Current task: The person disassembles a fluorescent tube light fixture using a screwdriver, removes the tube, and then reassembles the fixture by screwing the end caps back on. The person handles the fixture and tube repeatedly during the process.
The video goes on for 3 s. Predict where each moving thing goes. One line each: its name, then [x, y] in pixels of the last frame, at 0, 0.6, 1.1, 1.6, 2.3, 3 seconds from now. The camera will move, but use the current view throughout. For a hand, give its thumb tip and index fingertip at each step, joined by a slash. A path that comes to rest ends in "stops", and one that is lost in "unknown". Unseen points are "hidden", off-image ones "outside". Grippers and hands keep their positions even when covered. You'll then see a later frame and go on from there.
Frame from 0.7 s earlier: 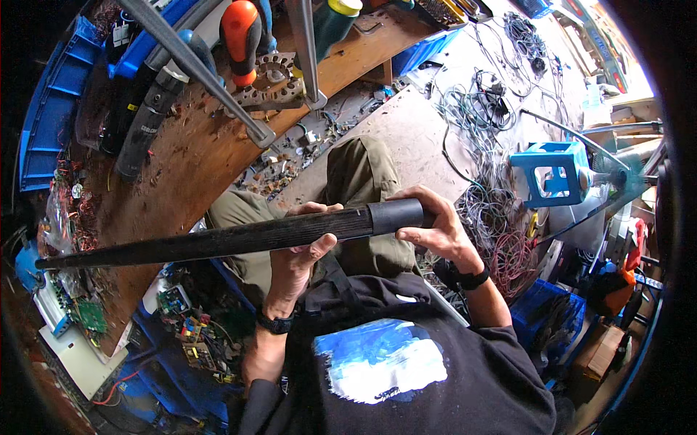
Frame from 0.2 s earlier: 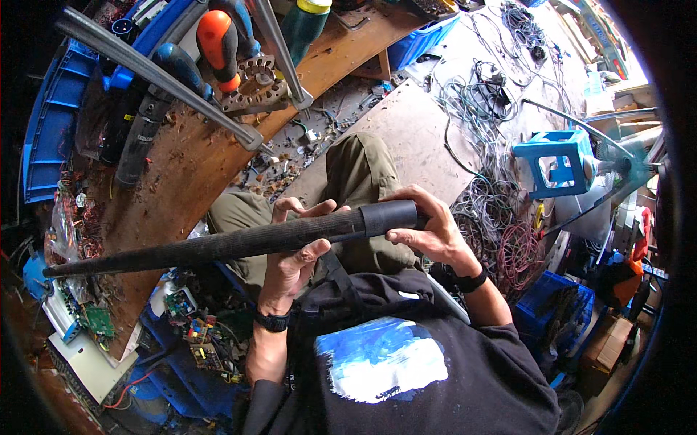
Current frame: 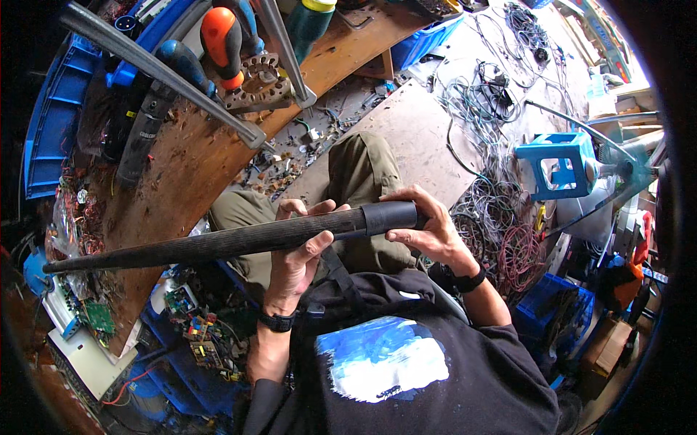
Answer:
black and white tube light: [261, 236] [258, 242] [263, 242] [262, 252] stops
left hand: [327, 236]/[304, 212] [326, 245]/[299, 221] [330, 240]/[311, 219] [326, 263]/[312, 239] [321, 273]/[307, 252] [324, 259]/[310, 233]
right hand: [383, 239]/[383, 197] [394, 238]/[392, 211] [390, 236]/[386, 212] [386, 257]/[390, 228] [394, 260]/[396, 231] [391, 261]/[383, 219]

